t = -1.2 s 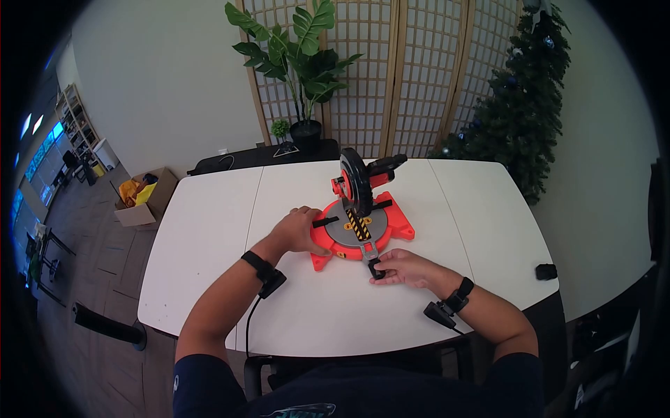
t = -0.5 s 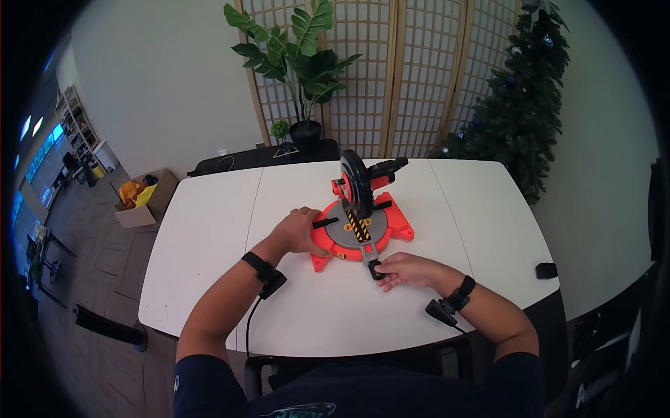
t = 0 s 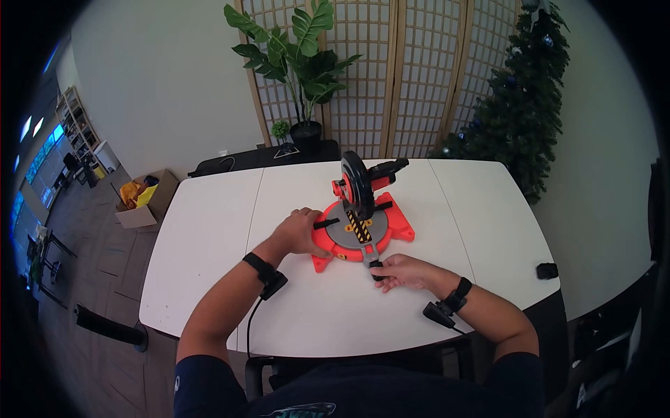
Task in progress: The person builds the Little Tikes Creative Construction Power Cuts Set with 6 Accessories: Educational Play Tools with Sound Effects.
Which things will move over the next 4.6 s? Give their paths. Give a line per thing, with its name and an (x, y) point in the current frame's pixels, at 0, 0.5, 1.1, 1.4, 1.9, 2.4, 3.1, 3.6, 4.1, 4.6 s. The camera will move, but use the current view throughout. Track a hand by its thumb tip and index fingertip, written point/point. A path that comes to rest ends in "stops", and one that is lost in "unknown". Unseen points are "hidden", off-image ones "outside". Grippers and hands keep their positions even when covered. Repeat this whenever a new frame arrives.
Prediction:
small black knob: (377, 271) (377, 269) (377, 272) (375, 270) (375, 274) (376, 273) (377, 274) (374, 277) (371, 280) (370, 287)
right hand: (371, 266)/(373, 273) (371, 268)/(375, 275) (375, 264)/(375, 272) (367, 273)/(377, 279) (371, 271)/(381, 276) (369, 270)/(378, 278) (371, 271)/(384, 275) (400, 246)/(394, 206) (401, 246)/(385, 202) (403, 250)/(388, 208)

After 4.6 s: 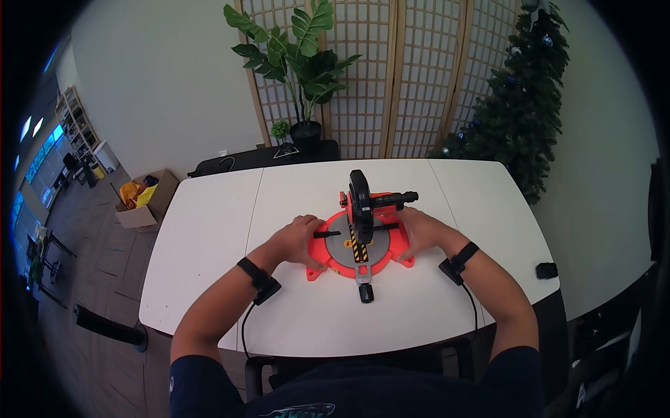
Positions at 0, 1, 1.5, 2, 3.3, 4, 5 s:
black plastic case: (546, 271) (546, 271) (546, 271) (546, 271) (544, 270) (542, 249) (475, 188)
left hand: (321, 265)/(321, 221) (319, 267)/(322, 222) (320, 270)/(322, 223) (317, 269)/(315, 220) (190, 277)/(181, 259) (189, 281)/(180, 265) (209, 217)/(206, 187)
right hand: (400, 256)/(385, 214) (399, 261)/(390, 219) (400, 261)/(386, 218) (402, 262)/(396, 220) (550, 273)/(545, 250) (538, 259)/(545, 239) (477, 223)/(476, 165)

